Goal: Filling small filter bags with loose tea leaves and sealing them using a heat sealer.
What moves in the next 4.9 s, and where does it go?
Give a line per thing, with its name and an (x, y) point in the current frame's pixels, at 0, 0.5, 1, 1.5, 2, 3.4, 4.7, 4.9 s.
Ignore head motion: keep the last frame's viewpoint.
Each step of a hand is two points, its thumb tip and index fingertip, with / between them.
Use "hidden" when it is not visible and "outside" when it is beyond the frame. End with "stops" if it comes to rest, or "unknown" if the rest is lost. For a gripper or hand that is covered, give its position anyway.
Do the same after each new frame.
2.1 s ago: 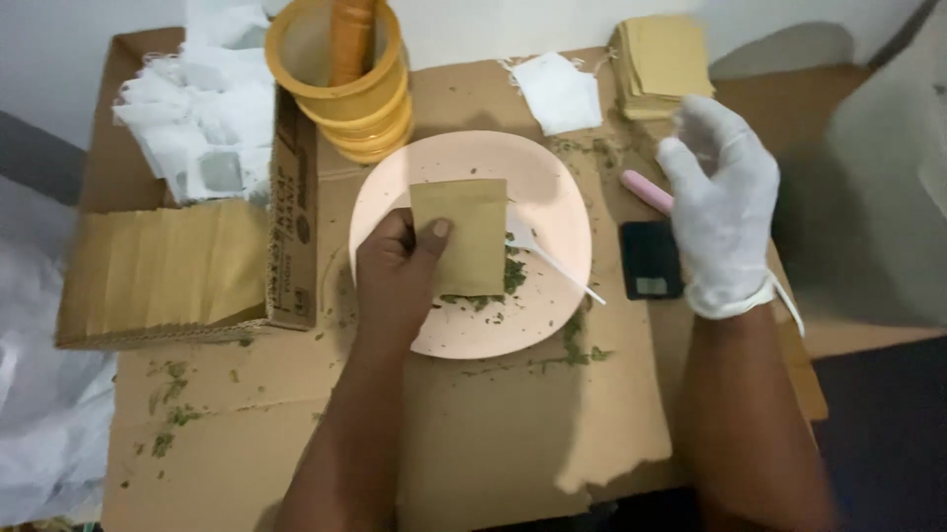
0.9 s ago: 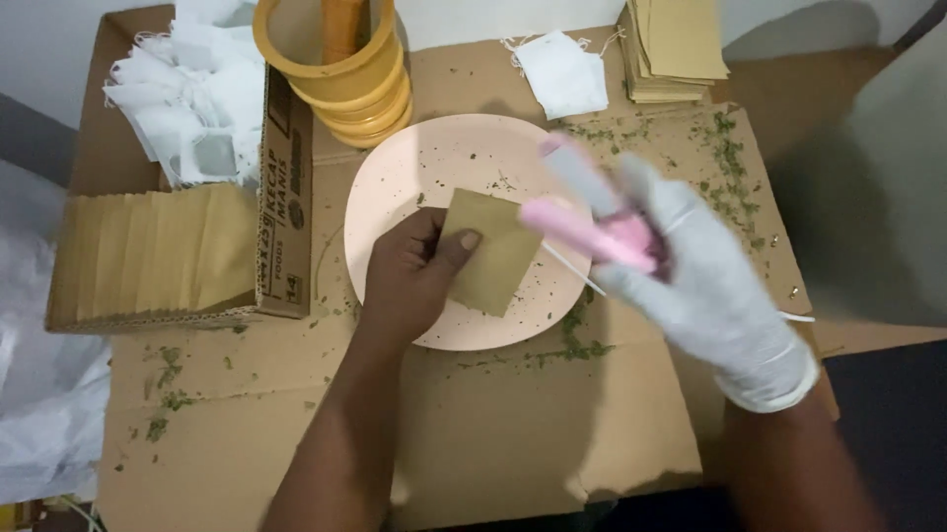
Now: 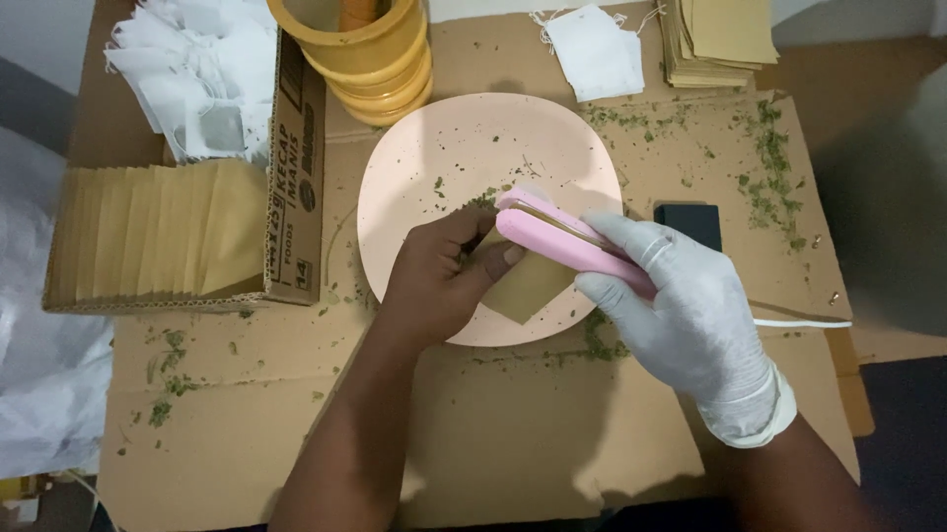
brown paper pouch: (530, 269) (532, 270) (531, 269) (529, 270) (526, 268) (492, 250) stops
pink heat sealer: (589, 248) (592, 248) (593, 246) (590, 245) (589, 243) (563, 224) stops
left hand: (514, 249)/(514, 244) (514, 250)/(519, 233) (513, 249)/(517, 245) (513, 249)/(517, 245) (512, 246)/(511, 247) (469, 223)/(471, 219) stops
right hand: (584, 280)/(593, 219) (586, 278)/(595, 220) (584, 275)/(596, 219) (580, 269)/(593, 220) (581, 267)/(592, 217) (550, 241)/(560, 196) stops

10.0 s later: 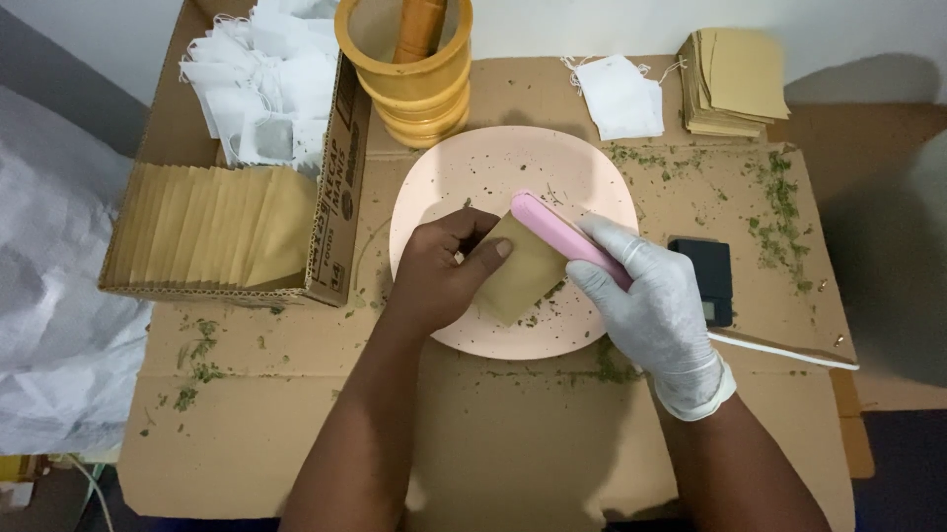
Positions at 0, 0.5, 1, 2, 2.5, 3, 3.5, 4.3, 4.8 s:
brown paper pouch: (521, 270) (521, 270) (521, 270) (523, 249) (521, 248) (525, 249) (516, 237) (525, 233) (517, 258)
pink heat sealer: (584, 250) (584, 250) (584, 250) (763, 206) (758, 207) (762, 209) (754, 222) stops
left hand: (504, 239)/(509, 236) (503, 238)/(507, 234) (503, 238)/(510, 235) (494, 232)/(501, 233) (494, 231)/(496, 234) (497, 233)/(501, 238) (488, 222)/(496, 219) (485, 213)/(483, 200) (474, 240)/(482, 195)
right hand: (573, 262)/(577, 222) (572, 265)/(578, 225) (574, 266)/(580, 223) (742, 218)/(769, 200) (734, 219)/(769, 193) (744, 217)/(768, 213) (795, 192)/(810, 165) (554, 263)/(560, 213) (559, 255)/(561, 206)

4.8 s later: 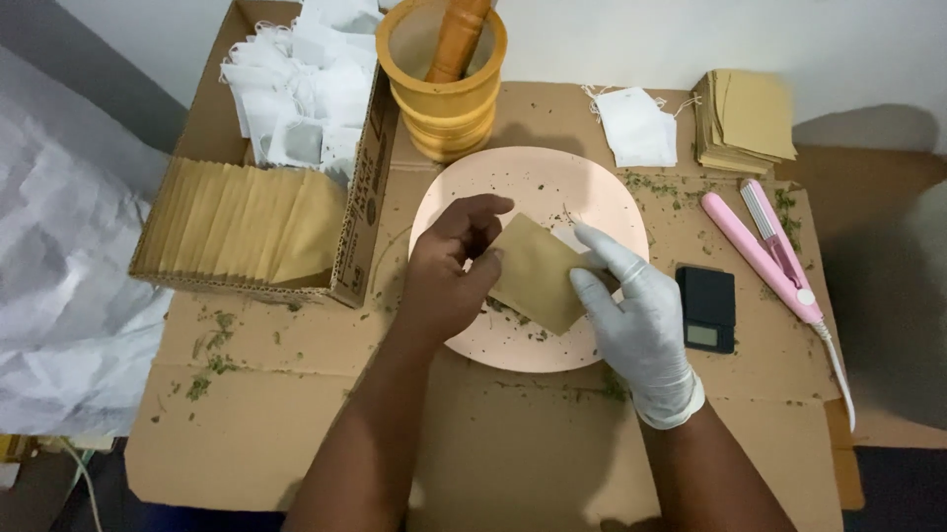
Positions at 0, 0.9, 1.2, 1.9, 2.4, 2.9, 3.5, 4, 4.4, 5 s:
brown paper pouch: (537, 273) (256, 179) (270, 198) (308, 222) (311, 220) hidden hidden hidden (326, 233) (326, 233)
left hand: (497, 253)/(509, 211) (184, 222)/(164, 224) (212, 235)/(202, 251) (277, 268)/(292, 247) (279, 260)/(271, 277) (319, 199)/(327, 189) (325, 200)/(327, 163) (342, 184)/(338, 158) (268, 115)/(284, 106) (255, 128)/(272, 130)
right hand: (577, 273)/(583, 227) (591, 268)/(602, 222) (594, 263)/(602, 221) (592, 267)/(597, 225) (592, 264)/(598, 227) (600, 262)/(605, 225) (598, 269)/(604, 225) (605, 271)/(609, 225) (572, 285)/(577, 238) (587, 295)/(603, 254)

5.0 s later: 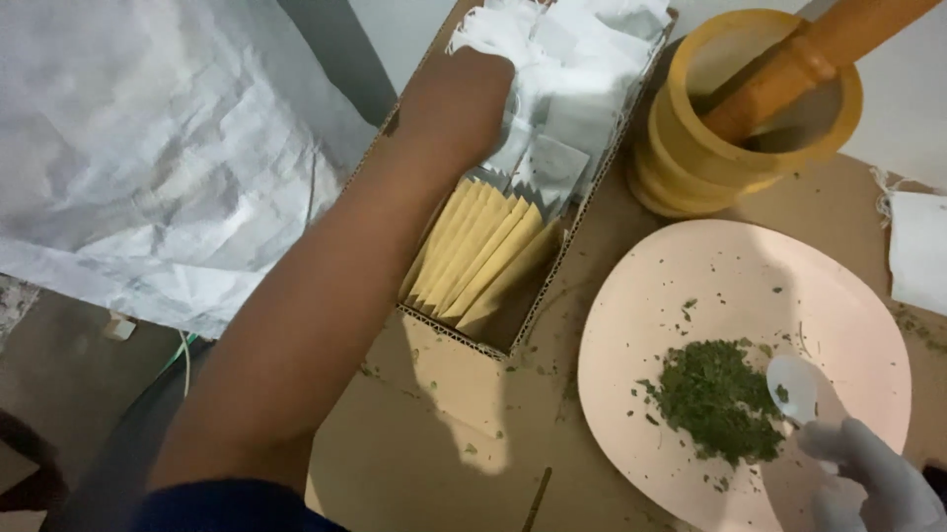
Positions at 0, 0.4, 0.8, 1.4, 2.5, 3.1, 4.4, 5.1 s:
white filter bag with tea: (505, 136) (505, 133) (507, 121) (497, 118) (876, 426) (888, 443) (820, 390) (836, 403)
left hand: (458, 113)/(478, 122) (466, 112)/(489, 114) (468, 98)/(497, 95) (506, 80)/(482, 85) (941, 456)/outside (888, 461)/(898, 354) (784, 367)/(775, 342) (807, 379)/(790, 355)
right hand: (811, 471)/(843, 417) (804, 511)/(856, 415) (775, 453)/(795, 387) (778, 440)/(797, 383) (866, 460)/(911, 378) (836, 448)/(851, 425) outside outside

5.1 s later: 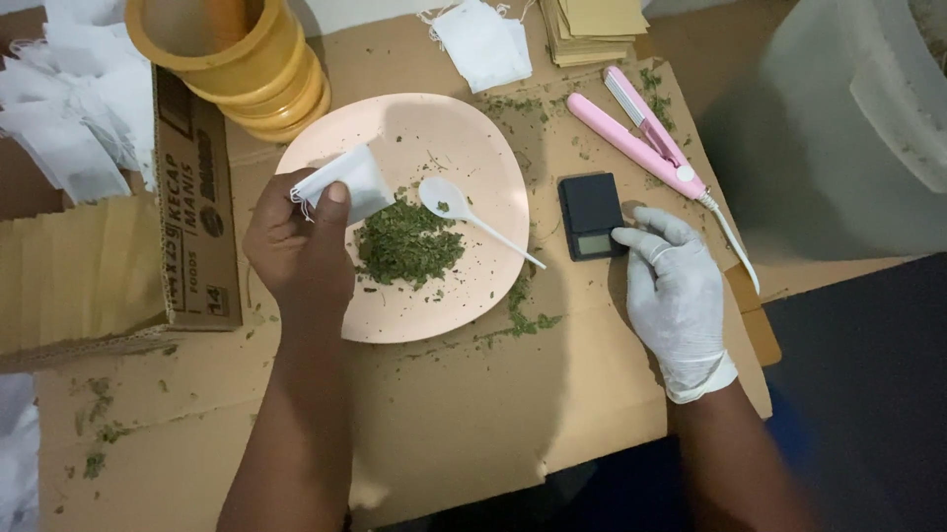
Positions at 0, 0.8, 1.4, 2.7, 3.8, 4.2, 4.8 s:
white filter bag with tea: (346, 185) (345, 185) (352, 185) (363, 177) (367, 179) (367, 177) (388, 174)
left hand: (332, 182)/(329, 176) (322, 185)/(329, 183) (333, 188)/(334, 180) (358, 193)/(347, 188) (361, 194)/(342, 175) (391, 199)/(360, 167) (350, 199)/(333, 174)
right hand: (639, 248)/(615, 231) (610, 205)/(607, 167) (379, 182)/(375, 138) (405, 194)/(395, 149) (410, 196)/(403, 146) (401, 192)/(395, 143) (431, 187)/(427, 136)

